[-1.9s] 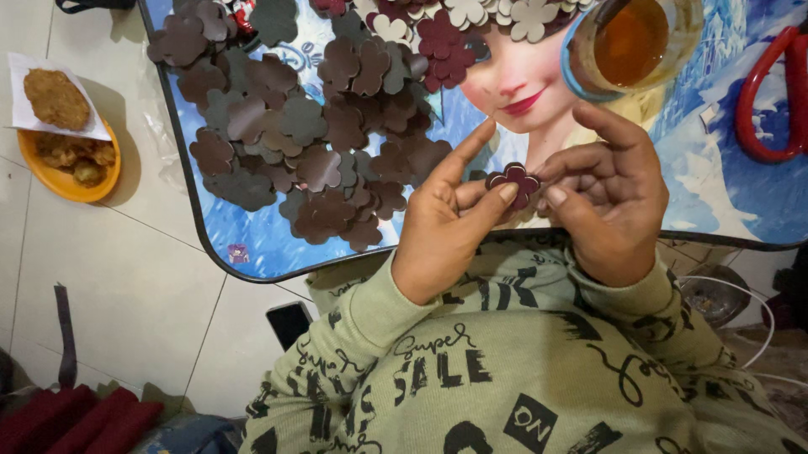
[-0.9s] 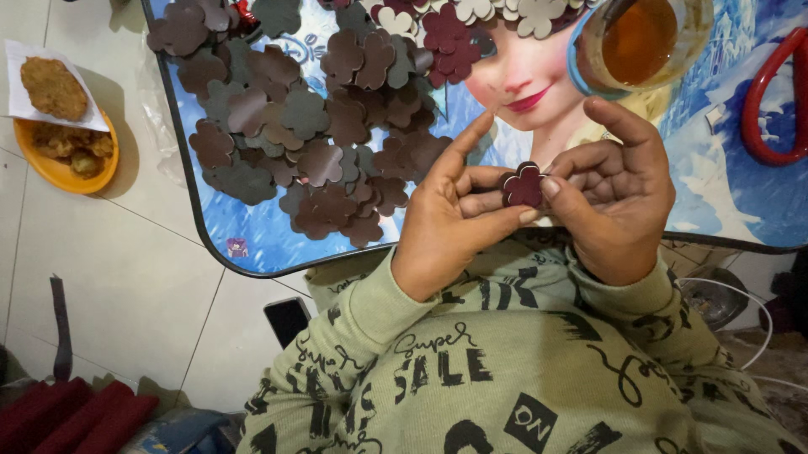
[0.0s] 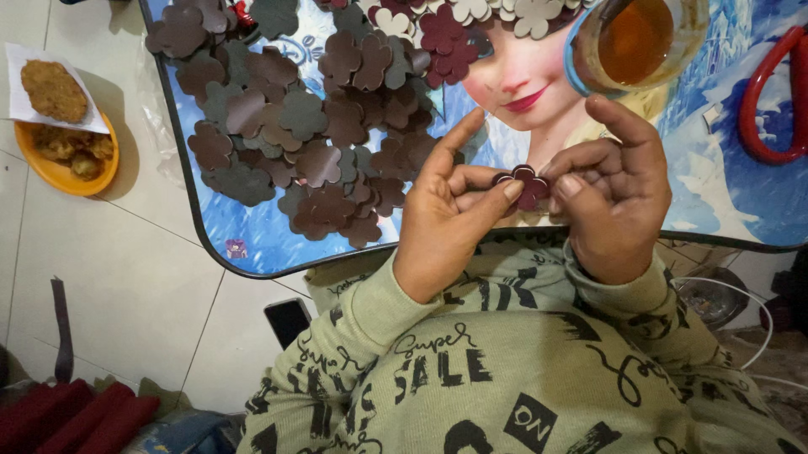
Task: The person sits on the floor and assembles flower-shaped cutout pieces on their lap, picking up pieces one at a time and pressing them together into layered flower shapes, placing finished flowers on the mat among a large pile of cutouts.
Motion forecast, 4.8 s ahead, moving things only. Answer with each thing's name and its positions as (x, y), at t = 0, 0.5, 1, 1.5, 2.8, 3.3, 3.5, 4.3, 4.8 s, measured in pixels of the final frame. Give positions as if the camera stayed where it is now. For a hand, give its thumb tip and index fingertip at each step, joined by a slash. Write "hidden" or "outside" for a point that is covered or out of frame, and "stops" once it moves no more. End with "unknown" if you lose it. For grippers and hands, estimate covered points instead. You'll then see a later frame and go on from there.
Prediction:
layered maroon flower: (523, 187) (523, 185) (526, 184) (524, 184) (531, 197) (534, 198) (538, 194) outside hidden
left hand: (511, 186)/(476, 114) (513, 187)/(479, 112) (508, 181)/(478, 112) (510, 187)/(477, 113) (526, 212)/(498, 138) (525, 205)/(499, 140) (526, 208)/(503, 142) outside (389, 108)/(382, 52)
right hand: (570, 177)/(600, 114) (547, 185)/(594, 112) (548, 183)/(595, 111) (551, 180)/(596, 110) (547, 216)/(607, 124) (544, 217)/(598, 122) (549, 212)/(604, 126) (572, 230)/(617, 133) (572, 223)/(606, 139)

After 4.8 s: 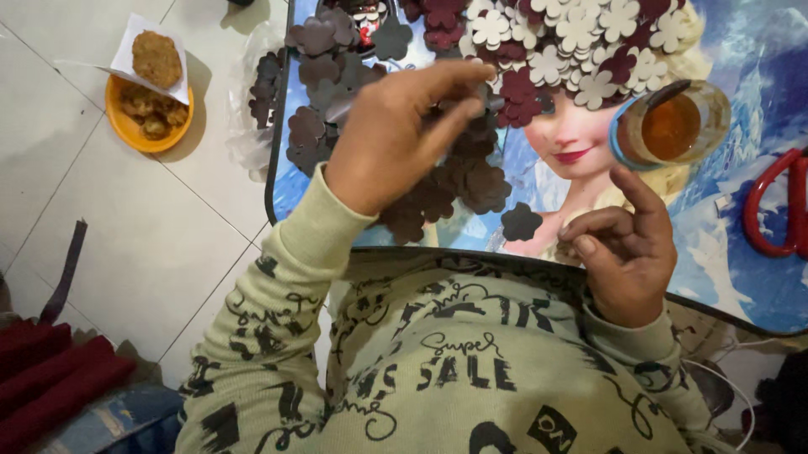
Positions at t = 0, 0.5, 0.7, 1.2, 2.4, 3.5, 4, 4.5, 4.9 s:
small maroon flower cutout with white back: hidden hidden hidden (609, 93) (533, 210) (518, 238) (514, 228) (512, 218) (512, 216)
left hand: (472, 107)/(480, 68) (569, 94)/(587, 72) (589, 83)/(615, 53) (602, 83)/(608, 72) (517, 207)/(523, 168) (501, 226)/(511, 196) (450, 218)/(450, 199) (417, 199)/(412, 179) (359, 191)/(342, 172)
right hand: (581, 238)/(618, 177) (641, 156)/(693, 129) (635, 148)/(688, 116) (647, 161)/(700, 136) (556, 232)/(543, 209) (537, 232)/(555, 206) (535, 236)/(565, 203) (531, 228)/(558, 194) (529, 225)/(553, 194)

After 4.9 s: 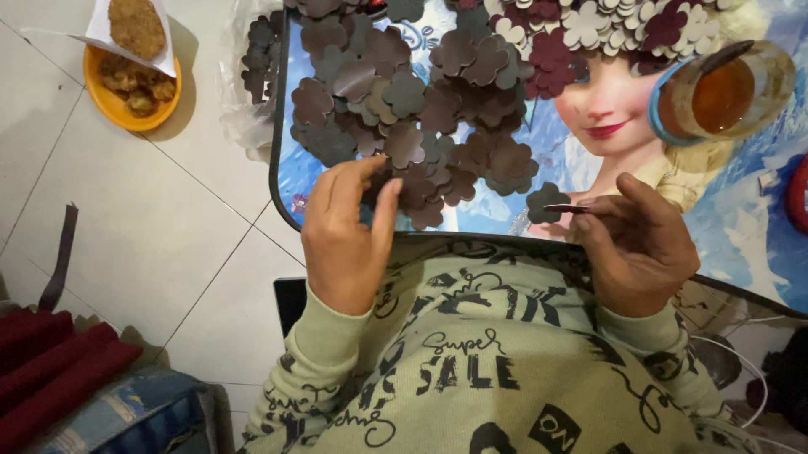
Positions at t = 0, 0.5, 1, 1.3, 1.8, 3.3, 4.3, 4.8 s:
small maroon flower cutout with white back: (567, 208) (555, 210) (487, 230) (441, 199) (431, 193) (426, 200) (429, 202) (553, 227)
brown flower cutout: hidden hidden hidden hidden hidden hidden (357, 142) (507, 168)
left hand: (397, 184)/(378, 163) (403, 174)/(391, 149) (408, 133)/(398, 112) (404, 134)/(397, 122) (396, 153)/(389, 140) (392, 222)/(382, 198) (302, 161)/(305, 159) (467, 210)/(468, 192)
right hand: (586, 218)/(620, 185) (575, 219)/(608, 180) (511, 233)/(517, 175) (458, 197)/(436, 138) (451, 186)/(439, 113) (449, 190)/(435, 114) (448, 194)/(441, 111) (573, 226)/(636, 142)

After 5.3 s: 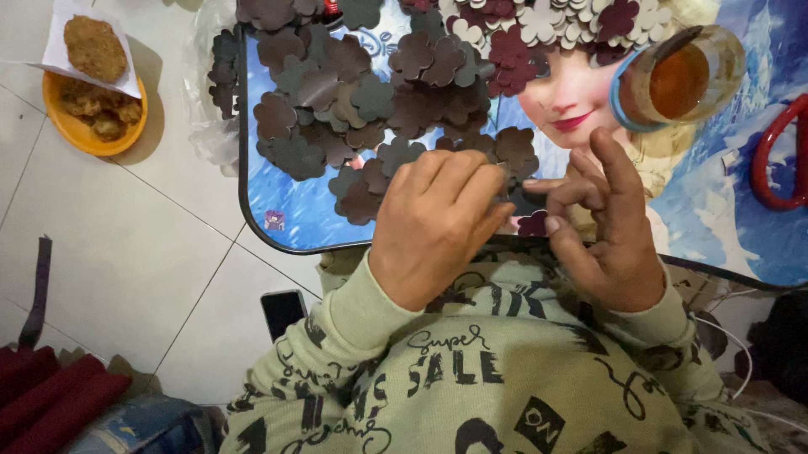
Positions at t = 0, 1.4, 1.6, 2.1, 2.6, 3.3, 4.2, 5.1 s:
small maroon flower cutout with white back: (533, 224) (533, 246) (514, 224) (564, 232) (575, 199) (548, 198) stops
dark brown flower cutout: hidden hidden hidden (524, 185) (545, 181) (544, 192) stops
left hand: (503, 209)/(495, 181) (497, 182)/(486, 177) (492, 172)/(482, 168) (502, 181)/(496, 164) (529, 187)/(530, 137) (521, 194)/(528, 149) (535, 202)/(524, 151) (536, 200)/(526, 151)
right hand: (555, 221)/(602, 134) (552, 238)/(607, 144) (534, 219)/(566, 131) (586, 228)/(673, 118) (604, 200)/(673, 111) (573, 197)/(633, 113) (564, 196)/(626, 112) (569, 203)/(621, 118)

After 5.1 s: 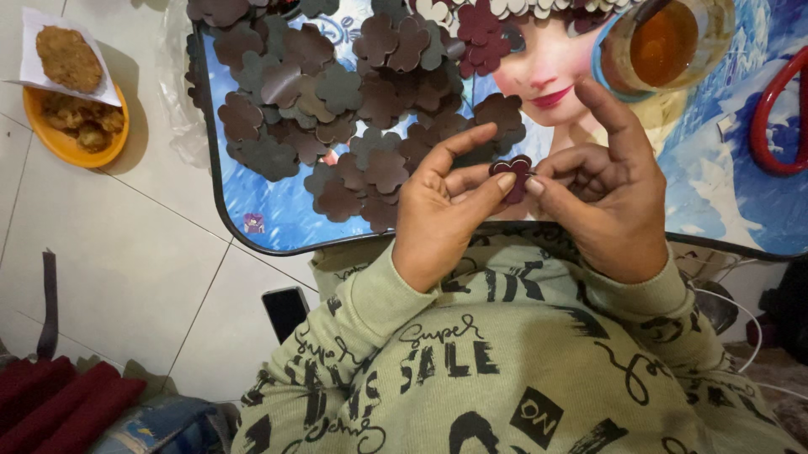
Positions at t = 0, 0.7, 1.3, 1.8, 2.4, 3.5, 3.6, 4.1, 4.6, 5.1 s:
small maroon flower cutout with white back: (513, 180) (525, 174) (529, 180) (549, 183) (546, 183) (550, 187) (491, 130) outside hidden hidden
dark brown flower cutout: (510, 174) (527, 169) (528, 175) (547, 179) (545, 179) (547, 182) (488, 126) outside hidden hidden
left hand: (503, 181)/(492, 129) (516, 207)/(493, 133) (519, 185)/(501, 131) (537, 186)/(519, 133) (539, 185)/(527, 139) (535, 180)/(514, 114) (502, 147)/(471, 78) outside (524, 55)/(514, 21) (544, 5)/outside
right hand: (540, 182)/(589, 85) (551, 174)/(610, 84) (578, 168)/(622, 84) (569, 198)/(631, 91) (565, 192)/(626, 92) (593, 184)/(645, 100) (593, 183)/(645, 100) (590, 187)/(645, 94) (680, 143)/(718, 99) (669, 96)/(724, 61)

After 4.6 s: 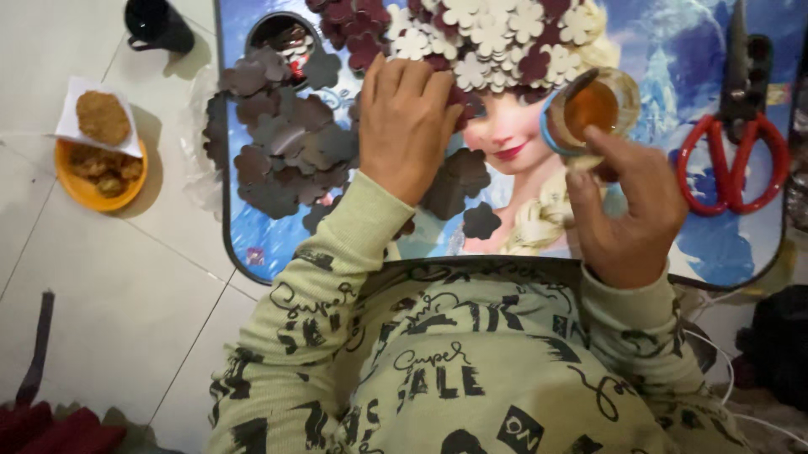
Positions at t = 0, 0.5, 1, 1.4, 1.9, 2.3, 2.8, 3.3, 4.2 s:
small maroon flower cutout with white back: hidden hidden (492, 153) (506, 188) (498, 194) (494, 192) (490, 252) (493, 244) (478, 208)
left hand: (457, 111)/(445, 87) (459, 77)/(454, 71) (473, 146)/(475, 106) (488, 188)/(483, 140) (485, 192)/(479, 140) (475, 186)/(463, 135) (483, 240)/(472, 225) (465, 180)/(466, 163) (461, 151)/(446, 152)
right hand: (571, 173)/(589, 141) (564, 140)/(599, 116) (568, 158)/(606, 143) (545, 220)/(540, 198) (524, 217)/(507, 195) (526, 222)/(511, 202) (507, 248)/(524, 212) (514, 251)/(526, 202) (493, 202)/(514, 126)

